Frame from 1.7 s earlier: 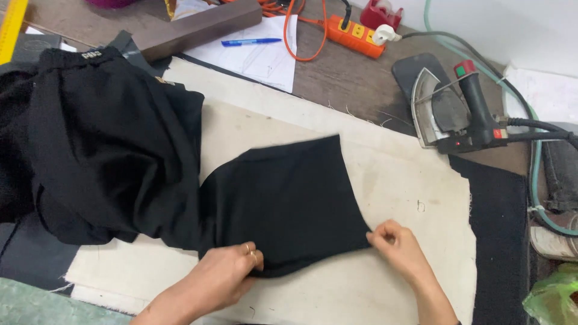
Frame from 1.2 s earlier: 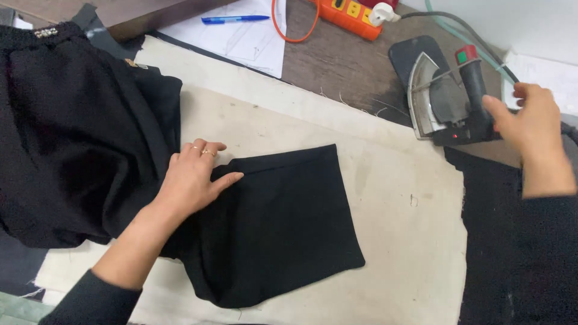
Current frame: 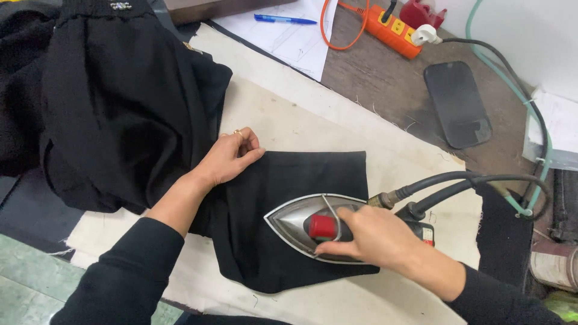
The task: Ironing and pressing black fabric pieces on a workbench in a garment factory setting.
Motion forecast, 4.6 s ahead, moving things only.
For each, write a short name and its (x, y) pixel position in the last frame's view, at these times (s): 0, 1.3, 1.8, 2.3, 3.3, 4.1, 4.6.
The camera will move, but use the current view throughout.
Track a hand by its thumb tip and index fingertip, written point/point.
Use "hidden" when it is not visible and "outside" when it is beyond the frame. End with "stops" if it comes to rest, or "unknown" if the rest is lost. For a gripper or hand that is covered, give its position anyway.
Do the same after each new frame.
black trousers: (203, 194) (207, 169) (203, 157) (200, 169) (166, 191) (94, 151) (152, 248)
steam iron with black handle: (339, 230) (479, 159) (476, 112) (468, 106) stops
left hand: (261, 153)/(256, 152) (265, 149)/(255, 157) (265, 148)/(256, 155) (265, 152)/(257, 151) (88, 185)/(87, 167) (83, 76)/(81, 43) (90, 162)/(133, 142)
right hand: (318, 249)/(347, 230) (485, 129)/(495, 159) (492, 72)/(495, 110) (386, 206)/(386, 209) (329, 199)/(324, 195) (207, 175)/(211, 162) (202, 213)/(195, 204)

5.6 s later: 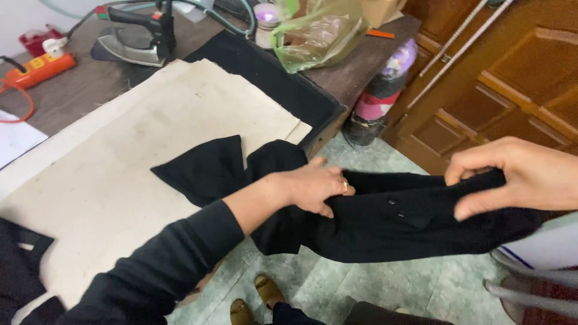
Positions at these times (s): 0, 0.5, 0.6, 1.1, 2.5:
black trousers: (361, 221) (407, 241) (403, 218) (297, 153) (149, 200)
left hand: (329, 216)/(352, 193) (342, 217)/(338, 192) (317, 176)/(305, 157) (172, 137)/(140, 123) (50, 18)/(65, 59)
right hand: (457, 217)/(459, 200) (531, 225)/(554, 207) (504, 196)/(515, 191) (409, 79)/(436, 71) (99, 23)/(106, 40)

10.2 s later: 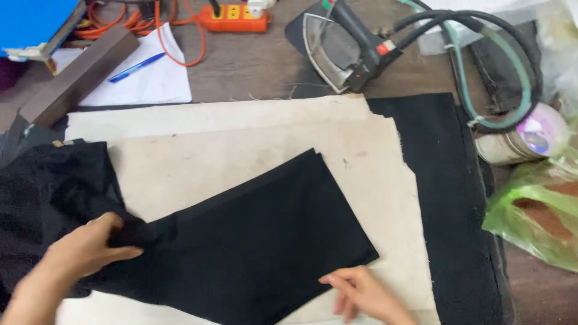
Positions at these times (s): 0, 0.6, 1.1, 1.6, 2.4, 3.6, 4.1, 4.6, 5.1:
black trousers: (176, 257) (172, 252) (190, 249) stops
steam iron with black handle: (343, 47) (343, 47) (343, 47) (310, 174) (342, 218) (340, 216) (344, 201) (353, 59) (344, 49)
left hand: (144, 248)/(126, 227) (308, 213)/(307, 173) (208, 175)/(183, 141) (201, 164)/(183, 141) (201, 163)/(185, 141) (201, 164)/(185, 142) (198, 167)/(180, 142) (200, 165)/(181, 141) (205, 166)/(190, 142)
right hand: (331, 274)/(322, 282) (380, 22)/(384, 15) outside/(334, 27) (285, 142)/(312, 171) (322, 191)/(345, 217) (326, 187)/(347, 213) (333, 166)/(355, 192) (339, 21)/(358, 41) (259, 183)/(260, 153)

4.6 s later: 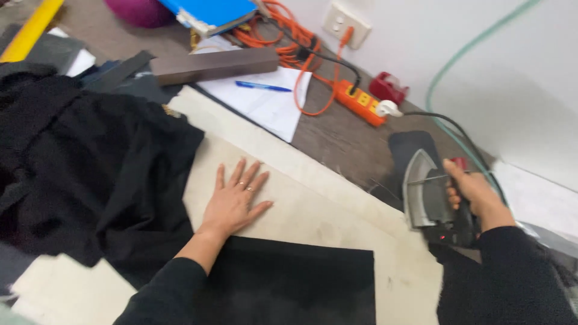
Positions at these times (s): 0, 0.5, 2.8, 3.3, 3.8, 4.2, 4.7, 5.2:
black trousers: (172, 244) (172, 244) (228, 206) (238, 205) (200, 218) outside outside outside
right hand: (445, 164)/(450, 187) (321, 259)/(336, 233) outside outside outside outside outside outside

